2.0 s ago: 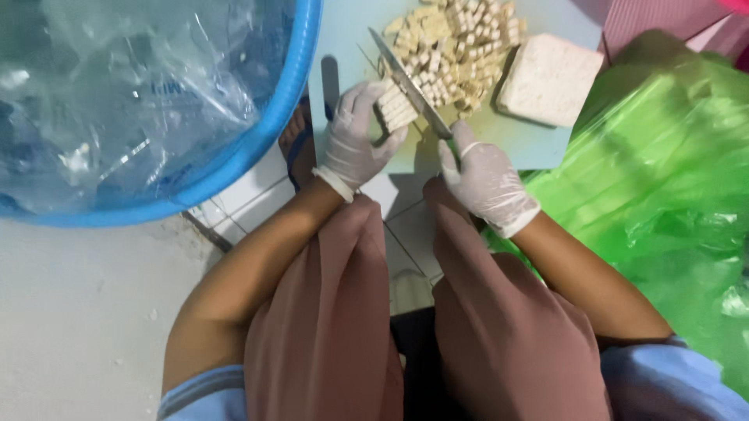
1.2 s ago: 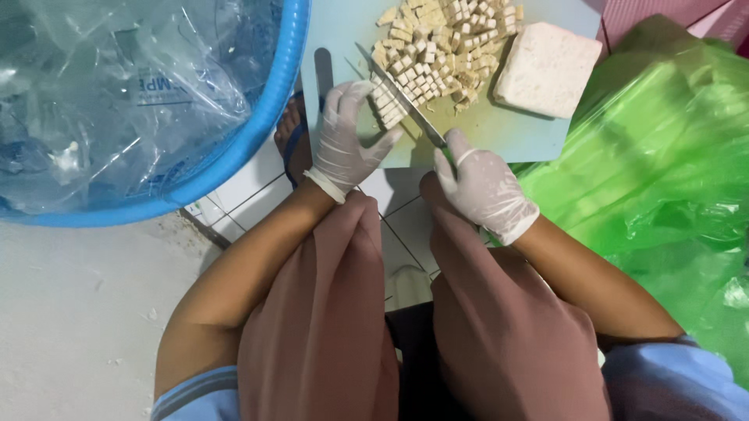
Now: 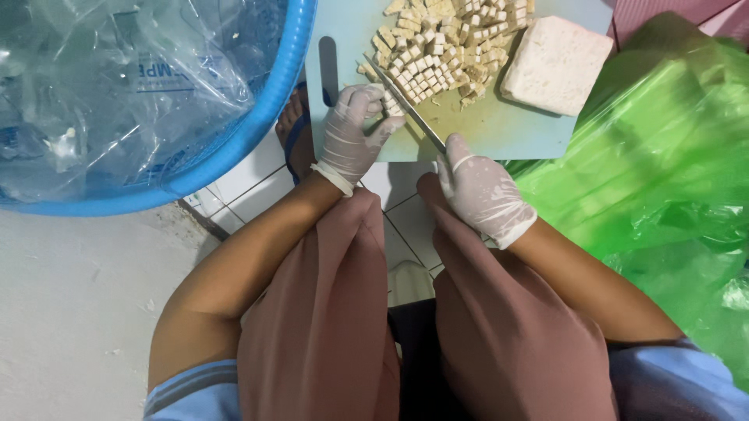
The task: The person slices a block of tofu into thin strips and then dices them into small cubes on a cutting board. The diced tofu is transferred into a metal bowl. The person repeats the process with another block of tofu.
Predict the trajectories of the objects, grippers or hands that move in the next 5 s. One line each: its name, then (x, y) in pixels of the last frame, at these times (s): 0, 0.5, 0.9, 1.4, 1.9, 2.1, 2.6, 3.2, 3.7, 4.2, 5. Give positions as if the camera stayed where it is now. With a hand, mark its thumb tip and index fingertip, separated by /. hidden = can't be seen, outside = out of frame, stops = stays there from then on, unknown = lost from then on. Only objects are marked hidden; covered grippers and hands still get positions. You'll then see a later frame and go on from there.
green-handled knife: (428, 131) (440, 144) (442, 154) (441, 150) (439, 147) (440, 144) (452, 121) (483, 58) (563, 76) (620, 97) (650, 89)
diced tofu pieces: (414, 84) (418, 81) (418, 82) (416, 80) (417, 79) (418, 76) (429, 45) outside outside outside outside
left hand: (406, 117)/(383, 93) (405, 120)/(377, 92) (401, 120)/(381, 101) (401, 117)/(381, 105) (394, 115)/(362, 91) (393, 110)/(362, 89) (397, 105)/(347, 53) (395, 111)/(347, 56) (458, 22)/outside (531, 81)/(550, 22) (553, 113)/(614, 24)
right hand: (435, 165)/(446, 159) (441, 174)/(452, 166) (454, 185)/(465, 170) (453, 178)/(464, 173) (452, 175)/(464, 175) (448, 172)/(462, 166) (464, 146)/(475, 139) (477, 91)/(497, 88) (551, 106)/(562, 97) (605, 132)/(612, 124) (637, 118)/(643, 107)

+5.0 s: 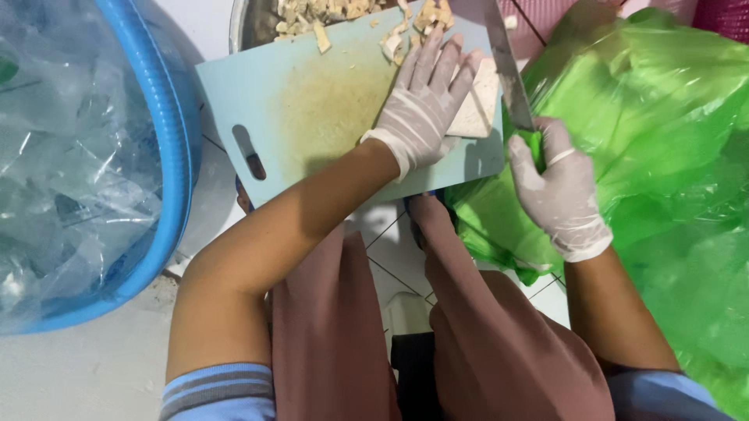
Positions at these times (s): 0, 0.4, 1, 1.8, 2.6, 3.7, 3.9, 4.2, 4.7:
green-handled knife: (520, 111) (478, 127) (399, 37) (405, 126) (411, 132) (383, 156) (383, 169) (382, 161) (374, 172)
diced tofu pieces: (415, 26) (316, 29) stops
white tofu block: (461, 96) (391, 162) (342, 186) (335, 141) (333, 142) (326, 153) (330, 147) (333, 148) (335, 142)
left hand: (456, 144)/(475, 55) (399, 197)/(394, 125) (353, 212)/(330, 160) (352, 172)/(302, 115) (347, 168)/(291, 118) (344, 188)/(282, 129) (335, 195)/(277, 134) stops
right hand: (514, 142)/(523, 127) (485, 146)/(486, 128) (407, 62)/(421, 62) (410, 161)/(418, 140) (412, 167)/(425, 150) (392, 183)/(406, 179) (390, 200)/(408, 183) (385, 201)/(399, 169) (379, 203)/(394, 183)

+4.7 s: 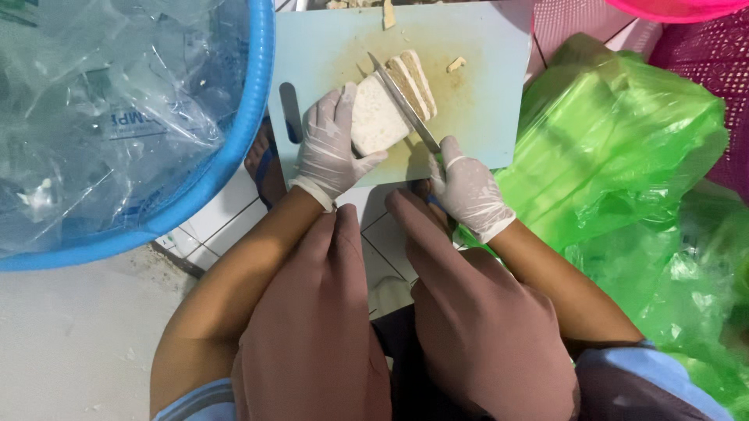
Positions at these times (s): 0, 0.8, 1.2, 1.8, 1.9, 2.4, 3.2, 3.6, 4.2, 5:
green-handled knife: (426, 137) (412, 134) (414, 135) (410, 137) (402, 144) (403, 137) (391, 148) (384, 137) (375, 138) (375, 140)
left hand: (384, 157)/(351, 85) (387, 159)/(348, 86) (364, 139)/(325, 89) (365, 136)/(334, 102) (363, 137)/(333, 104) (362, 137)/(333, 108) (351, 133)/(332, 110) stops
right hand: (428, 166)/(440, 151) (416, 154)/(423, 159) (417, 163)/(427, 161) (413, 160)/(422, 158) (408, 167)/(418, 164) (407, 162)/(411, 159) (399, 170)/(411, 168) (392, 161)/(399, 158) (382, 161)/(389, 148) (381, 159)/(387, 149)

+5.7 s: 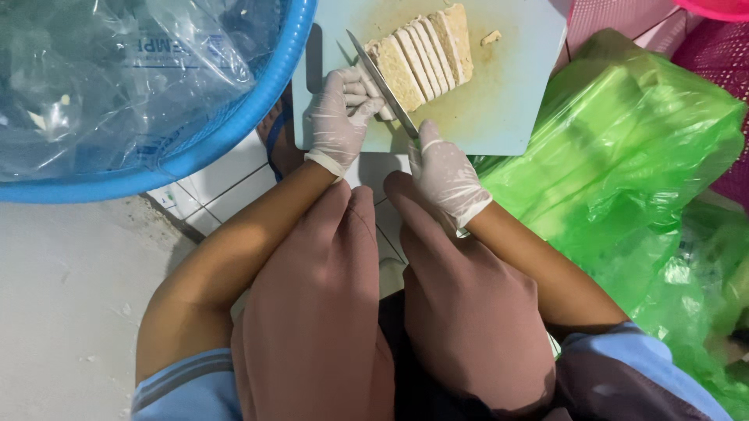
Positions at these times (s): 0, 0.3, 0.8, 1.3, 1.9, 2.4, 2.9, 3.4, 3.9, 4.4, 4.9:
green-handled knife: (404, 119) (396, 108) (422, 134) (528, 202) (609, 283) (609, 270) (582, 172) (548, 54) (572, 40) (578, 47) (550, 38)
white tofu block: (417, 63) (417, 61) (420, 61) (418, 62) (434, 61) (416, 60) stops
single tofu slice: hidden hidden hidden hidden hidden hidden hidden (376, 127) (389, 113) (477, 104) (518, 36)
left hand: (379, 102)/(361, 77) (378, 101)/(362, 80) (378, 97)/(362, 80) (382, 111)/(377, 93) (410, 97)/(420, 85) (378, 105)/(382, 97) (366, 106)/(370, 97) (358, 110)/(370, 100) (371, 114)/(373, 107) (460, 111)/(467, 88) (354, 83)/(434, 59)
right hand: (411, 147)/(422, 145) (403, 137)/(412, 132) (424, 158)/(433, 153) (517, 223)/(525, 211) (580, 287)/(579, 273) (580, 277)/(584, 262) (566, 181)/(572, 164) (529, 88)/(552, 58) (518, 90)/(530, 67) (483, 111)/(481, 86) (538, 64)/(563, 27)

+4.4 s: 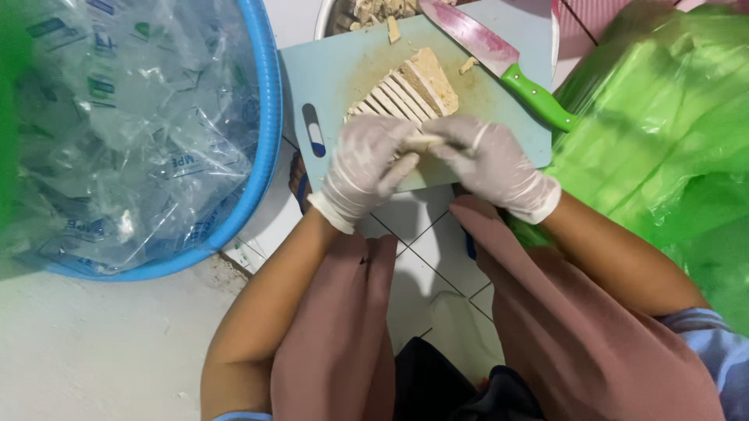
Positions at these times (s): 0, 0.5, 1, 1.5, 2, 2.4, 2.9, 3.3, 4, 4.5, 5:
green-handled knife: (501, 64) (503, 53) (505, 69) (476, 97) (461, 112) (444, 139) (454, 128) (453, 130) (450, 127) (446, 121) (459, 109)
white tofu block: (405, 96) (405, 96) (410, 102) (411, 102) (415, 97) (417, 89) (421, 71) (426, 64) (433, 56) stops
single tofu slice: (421, 141) (469, 62) (469, 62) (469, 62) (469, 62) (469, 62) (469, 62) (475, 57) (482, 55) stops
small stack of tofu slices: hidden hidden hidden hidden (396, 140) (383, 158) (391, 140) (385, 112) (393, 118) (396, 106) (395, 110)
left hand: (412, 151)/(414, 128) (337, 143)/(396, 106) (364, 139)/(385, 109) (363, 146)/(389, 102) (376, 147)/(392, 115) (374, 185)/(376, 134) (392, 168)/(378, 121) (382, 129)/(369, 90) (403, 131)/(384, 99) (405, 123)/(386, 85) (388, 131)/(377, 104)
right hand: (428, 147)/(417, 126) (503, 79)/(514, 39) (517, 104)/(519, 63) (486, 117)/(486, 90) (476, 139)/(467, 117) (463, 166)/(455, 143) (470, 157)/(466, 134) (470, 152)/(463, 131) (460, 152)/(457, 130) (452, 148)/(451, 125) (464, 142)/(467, 120)

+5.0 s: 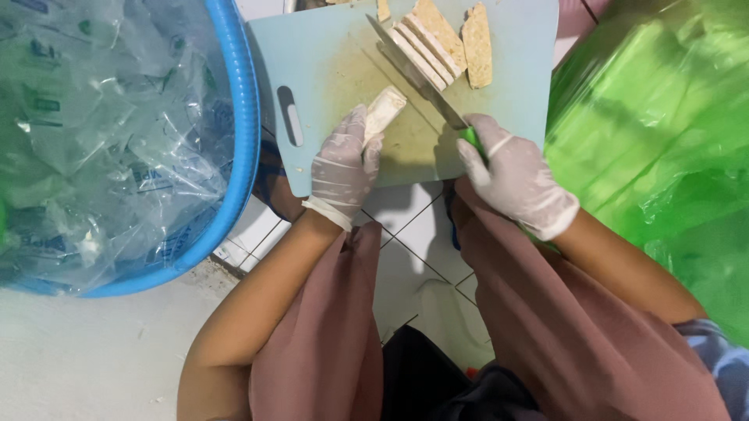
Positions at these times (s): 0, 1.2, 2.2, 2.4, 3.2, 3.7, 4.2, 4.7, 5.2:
green-handled knife: (452, 117) (435, 142) (425, 147) (414, 138) (416, 143) (404, 149) (413, 160) (412, 156) (397, 160)
small stack of tofu slices: (382, 115) (367, 126) (365, 135) (366, 131) (369, 128) (361, 138) (360, 139) (363, 140) (359, 144)
left hand: (375, 138)/(362, 108) (368, 143)/(353, 134) (370, 143)/(354, 141) (371, 143)/(354, 141) (369, 144)/(352, 140) (370, 144)/(351, 141) (363, 153)/(346, 153) stops
right hand: (457, 151)/(459, 126) (452, 171)/(457, 157) (437, 186)/(452, 173) (429, 167)/(441, 151) (427, 172)/(440, 162) (419, 177)/(430, 158) (437, 190)/(440, 173) (426, 180)/(435, 167) (413, 190)/(425, 176)

